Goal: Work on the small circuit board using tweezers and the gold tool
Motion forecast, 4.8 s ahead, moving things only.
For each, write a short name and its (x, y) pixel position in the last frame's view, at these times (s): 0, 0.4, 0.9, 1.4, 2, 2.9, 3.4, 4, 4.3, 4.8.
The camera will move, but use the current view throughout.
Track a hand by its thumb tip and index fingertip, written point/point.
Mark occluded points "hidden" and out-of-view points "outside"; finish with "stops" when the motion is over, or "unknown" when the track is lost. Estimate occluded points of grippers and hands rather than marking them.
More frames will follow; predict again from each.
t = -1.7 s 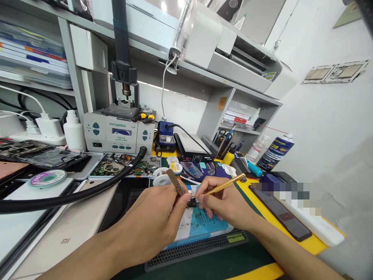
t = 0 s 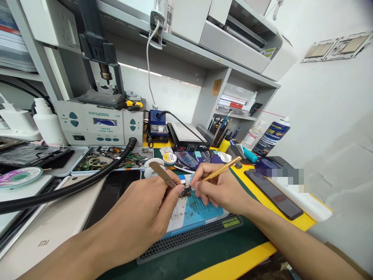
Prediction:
metal tweezers: (165, 176) (165, 176) (165, 176) (165, 176) (166, 176) (166, 178) (167, 179) (168, 182) (170, 185) (171, 186)
left hand: (181, 186)/(174, 206) (181, 187)/(175, 205) (182, 187)/(180, 202) (182, 189)/(178, 202) (182, 188)/(179, 202) (183, 189)/(180, 200) stops

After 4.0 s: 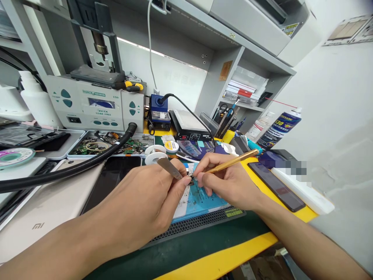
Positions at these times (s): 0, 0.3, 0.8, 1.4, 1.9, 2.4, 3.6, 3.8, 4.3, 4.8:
metal tweezers: (171, 170) (173, 173) (174, 174) (174, 174) (174, 174) (174, 175) (173, 172) (172, 167) (171, 164) (168, 163)

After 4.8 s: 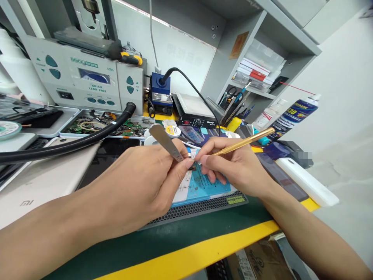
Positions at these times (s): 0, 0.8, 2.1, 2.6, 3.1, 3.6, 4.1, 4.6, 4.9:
metal tweezers: (168, 145) (166, 146) (162, 145) (168, 153) (166, 156) (166, 154) (166, 152) (162, 156) (161, 157)
gold-handled precision tool: (238, 145) (238, 145) (240, 148) (237, 149) (228, 150) (228, 150) (231, 150) stops
left hand: (188, 162)/(187, 171) (189, 161)/(185, 172) (190, 160)/(188, 167) (190, 162)/(188, 171) (192, 166)/(183, 173) (194, 161)/(182, 177) stops

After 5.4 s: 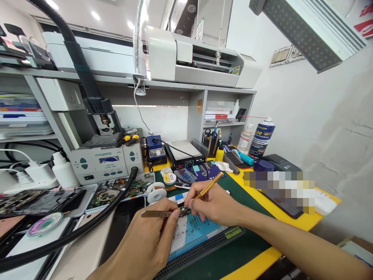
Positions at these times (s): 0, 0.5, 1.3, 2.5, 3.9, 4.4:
metal tweezers: (159, 214) (158, 217) (155, 212) (154, 208) stops

